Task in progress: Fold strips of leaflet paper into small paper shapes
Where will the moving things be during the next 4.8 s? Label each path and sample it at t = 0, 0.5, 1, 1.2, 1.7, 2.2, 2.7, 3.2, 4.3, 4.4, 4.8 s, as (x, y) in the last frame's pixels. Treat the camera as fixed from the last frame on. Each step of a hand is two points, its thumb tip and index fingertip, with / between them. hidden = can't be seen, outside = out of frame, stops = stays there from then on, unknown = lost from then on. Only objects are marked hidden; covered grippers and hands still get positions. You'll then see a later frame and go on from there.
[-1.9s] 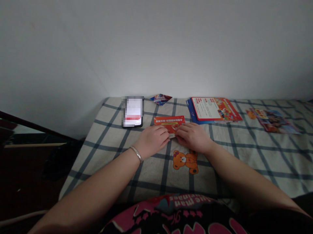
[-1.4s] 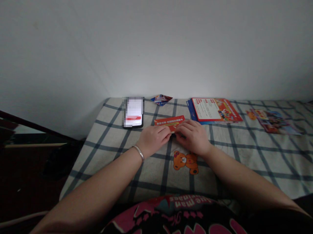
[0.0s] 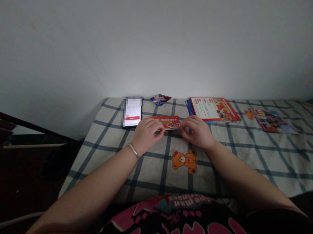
red and white leaflet piece: (168, 124) (168, 121) (168, 124) (169, 124) (170, 124) (174, 122) (178, 121) (172, 123) (174, 127) (175, 129) (176, 133)
left hand: (163, 129)/(163, 132) (161, 128)/(162, 131) (167, 131)/(168, 133) (169, 132)/(169, 134) (164, 130)/(164, 132) (159, 128)/(160, 129) (156, 126)/(157, 127) (165, 131)/(165, 132) (162, 130)/(164, 125) (163, 132)/(165, 125) (164, 134)/(164, 126)
right hand: (184, 129)/(182, 131) (187, 128)/(186, 127) (178, 134)/(176, 134) (175, 136)/(174, 135) (180, 132)/(179, 134) (188, 129)/(188, 130) (194, 126)/(194, 128) (181, 135)/(180, 136) (182, 140)/(180, 140) (182, 141)/(181, 141) (181, 142)/(182, 143)

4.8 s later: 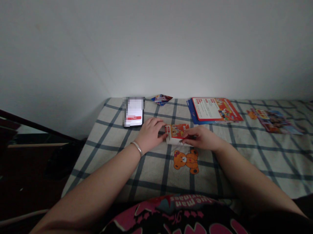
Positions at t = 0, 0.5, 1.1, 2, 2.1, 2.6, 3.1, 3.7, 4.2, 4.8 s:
red and white leaflet piece: (177, 133) (176, 134) (176, 134) (174, 131) (174, 131) (174, 131) (172, 131) (175, 137) (180, 129) (185, 125)
left hand: (166, 134)/(166, 126) (163, 128)/(168, 127) (168, 129)/(168, 128) (163, 126)/(164, 125) (163, 126)/(165, 124) (164, 125)/(165, 125) (160, 123)/(162, 122) (165, 127)/(166, 125) (168, 129)/(168, 129) (165, 128)/(164, 129)
right hand: (183, 142)/(184, 143) (179, 131)/(178, 131) (176, 130)/(177, 129) (179, 127)/(179, 124) (180, 127)/(179, 124) (180, 125)/(180, 123) (179, 126)/(180, 126) (174, 130)/(175, 131) (183, 122)/(184, 125) (187, 117)/(189, 120)

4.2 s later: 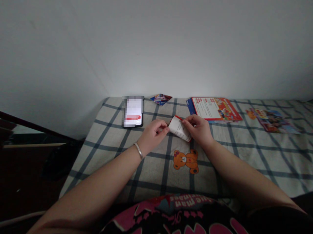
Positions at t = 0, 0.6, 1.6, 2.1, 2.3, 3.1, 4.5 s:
red and white leaflet piece: (179, 129) (185, 124) (174, 138) (171, 131) stops
left hand: (167, 128)/(167, 129) (165, 127)/(164, 129) (165, 128)/(167, 129) (160, 123)/(163, 124) (161, 123)/(162, 125) (161, 125)/(163, 127) (166, 136)/(163, 127)
right hand: (183, 121)/(183, 125) (186, 117)/(189, 120) (174, 131)/(175, 132) (179, 126)/(178, 124) (179, 125)/(177, 124) (178, 125)/(175, 125) (173, 137)/(176, 126)

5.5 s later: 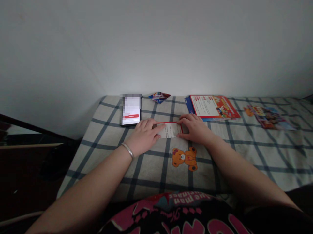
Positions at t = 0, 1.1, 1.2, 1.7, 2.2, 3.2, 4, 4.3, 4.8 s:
red and white leaflet piece: (170, 130) (171, 129) (171, 129) (170, 130) (170, 130) (168, 130) (166, 126) stops
left hand: (158, 135)/(164, 126) (164, 138)/(169, 135) (164, 140)/(169, 140) (156, 142)/(160, 143) (164, 137)/(168, 128) (161, 131)/(167, 119) (162, 138)/(164, 131) (162, 139)/(164, 132) (160, 134)/(163, 131)
right hand: (177, 135)/(178, 125) (176, 135)/(173, 119) (177, 135)/(173, 120) (178, 135)/(173, 120) (181, 134)/(172, 119) (174, 130)/(172, 122) (177, 125)/(174, 126) stops

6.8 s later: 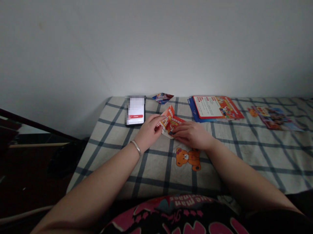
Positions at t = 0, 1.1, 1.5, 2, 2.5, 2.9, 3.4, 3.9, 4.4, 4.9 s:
left hand: (160, 126)/(166, 118) (169, 136)/(170, 121) (168, 135)/(167, 121) (166, 133)/(170, 121) (166, 132)/(169, 123) (169, 136)/(172, 137) (169, 136)/(171, 136) (162, 138)/(169, 139) (165, 138)/(170, 137) (169, 140)/(170, 138)
right hand: (176, 139)/(173, 140) (173, 128)/(172, 128) (174, 127)/(176, 126) (180, 126)/(181, 128) (177, 126)/(180, 128) stops

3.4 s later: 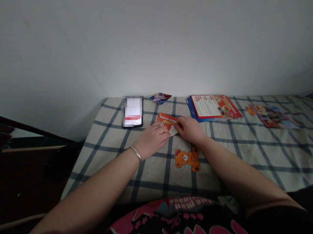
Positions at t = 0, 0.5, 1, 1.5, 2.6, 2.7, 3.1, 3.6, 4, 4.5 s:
left hand: (168, 137)/(170, 137) (161, 139)/(168, 140) (163, 139)/(169, 138) (167, 141)/(169, 139) (164, 142)/(166, 142) (164, 141)/(167, 140) (168, 137)/(172, 134) (171, 134)/(173, 129) stops
right hand: (176, 126)/(178, 127) (176, 125)/(178, 127) (176, 126)/(178, 127) (176, 125)/(178, 126) (176, 125)/(178, 126) (176, 125)/(178, 126) (176, 125)/(178, 126) (176, 126)/(178, 125) (176, 136)/(172, 137) (176, 137)/(171, 138)

